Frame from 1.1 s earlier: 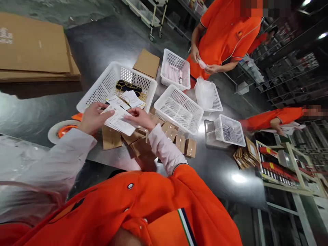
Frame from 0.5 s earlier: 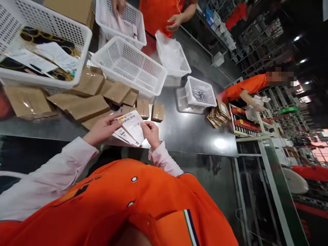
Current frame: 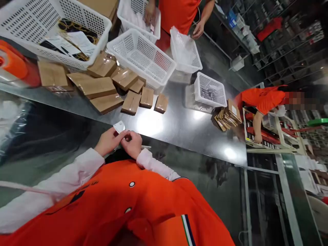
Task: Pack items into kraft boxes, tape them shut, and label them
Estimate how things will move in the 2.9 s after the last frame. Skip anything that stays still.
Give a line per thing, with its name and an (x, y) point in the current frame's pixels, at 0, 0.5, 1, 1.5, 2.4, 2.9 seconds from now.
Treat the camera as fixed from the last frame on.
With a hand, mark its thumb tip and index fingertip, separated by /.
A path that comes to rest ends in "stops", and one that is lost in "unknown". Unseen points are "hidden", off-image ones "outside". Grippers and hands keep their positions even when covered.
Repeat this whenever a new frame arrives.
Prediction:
strip of white shipping labels: (120, 128) (119, 126) (124, 114) (128, 114) (99, 123) (100, 107)
left hand: (125, 131)/(120, 133) (121, 117)/(119, 119) (130, 117)/(128, 117) unknown
right hand: (119, 138)/(121, 137) (122, 116)/(122, 115) (131, 102)/(133, 103) (134, 96)/(136, 98) (118, 108)/(118, 101) (109, 107)/(110, 111)

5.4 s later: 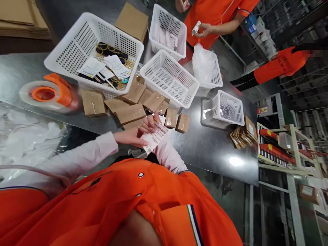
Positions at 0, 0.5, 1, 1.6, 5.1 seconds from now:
strip of white shipping labels: (153, 137) (150, 143) (153, 163) (156, 157) (175, 143)
left hand: (149, 132)/(146, 130) (143, 138)/(142, 140) (150, 152)/(146, 151) (158, 148)/(155, 148) (180, 133)/(170, 122)
right hand: (160, 111)/(150, 123) (147, 130)/(150, 133) (142, 156)/(145, 157) (150, 151)/(155, 149) (172, 137)/(173, 135)

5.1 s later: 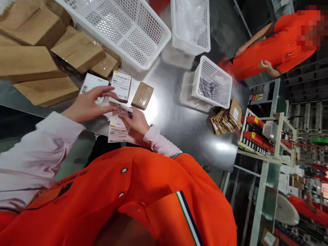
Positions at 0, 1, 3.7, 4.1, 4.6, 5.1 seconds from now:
strip of white shipping labels: (118, 123) (130, 117) (35, 74) (86, 100) (62, 82) (10, 70)
flat kraft box: (47, 91) (47, 91) (47, 91) (47, 91) (94, 121) (118, 126)
flat kraft box: (26, 64) (26, 64) (26, 64) (26, 64) (84, 107) (103, 111)
taped kraft box: (78, 51) (78, 51) (85, 48) (118, 79) (115, 85) (115, 85)
small taped kraft box: (105, 65) (105, 65) (114, 63) (138, 81) (135, 78) (135, 78)
right hand: (117, 114)/(121, 112) (141, 93)/(142, 94) (54, 41)/(65, 32) (110, 80)/(108, 72) (99, 105)/(83, 95) (130, 123)/(123, 118)

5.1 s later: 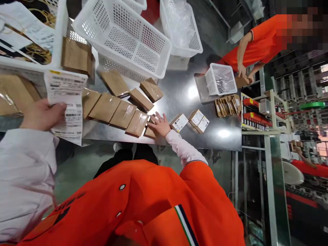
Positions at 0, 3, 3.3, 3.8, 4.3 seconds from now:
strip of white shipping labels: (67, 106) (148, 138) (153, 136) (148, 137) hidden
flat kraft box: (152, 131) (158, 124) (158, 124) (158, 124) (153, 127)
left hand: (71, 105)/(70, 102) (151, 133)/(146, 134) (159, 136)/(152, 134) (155, 138)/(149, 136) unknown
right hand: (157, 127)/(149, 124) (147, 134)/(146, 130) (154, 124)/(154, 124) (154, 115)/(155, 115) (145, 129)/(145, 118)

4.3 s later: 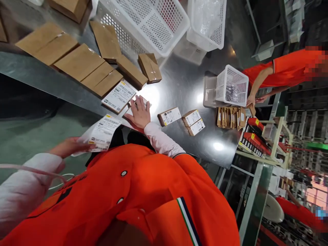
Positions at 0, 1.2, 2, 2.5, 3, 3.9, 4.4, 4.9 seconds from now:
strip of white shipping labels: hidden (91, 99) (87, 101) (59, 90) (19, 74) (70, 91) (64, 82) hidden
flat kraft box: (134, 109) (148, 108) stops
flat kraft box: (102, 79) (102, 79) (102, 79) (102, 79) (90, 77) outside stops
right hand: (129, 110)/(133, 98) (104, 81)/(107, 83) (119, 73)/(125, 76) (91, 81)/(105, 72) (78, 95)/(91, 79) (73, 76)/(79, 78) (94, 56)/(102, 59) (95, 56)/(111, 51)

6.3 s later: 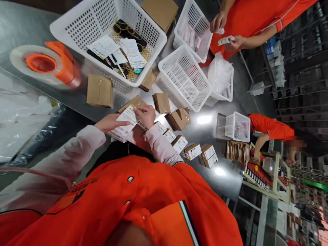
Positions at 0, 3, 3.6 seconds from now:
strip of white shipping labels: (124, 124) (143, 128) (142, 116)
left hand: (133, 124)/(129, 121) (138, 140)/(140, 134) (148, 110)/(141, 109)

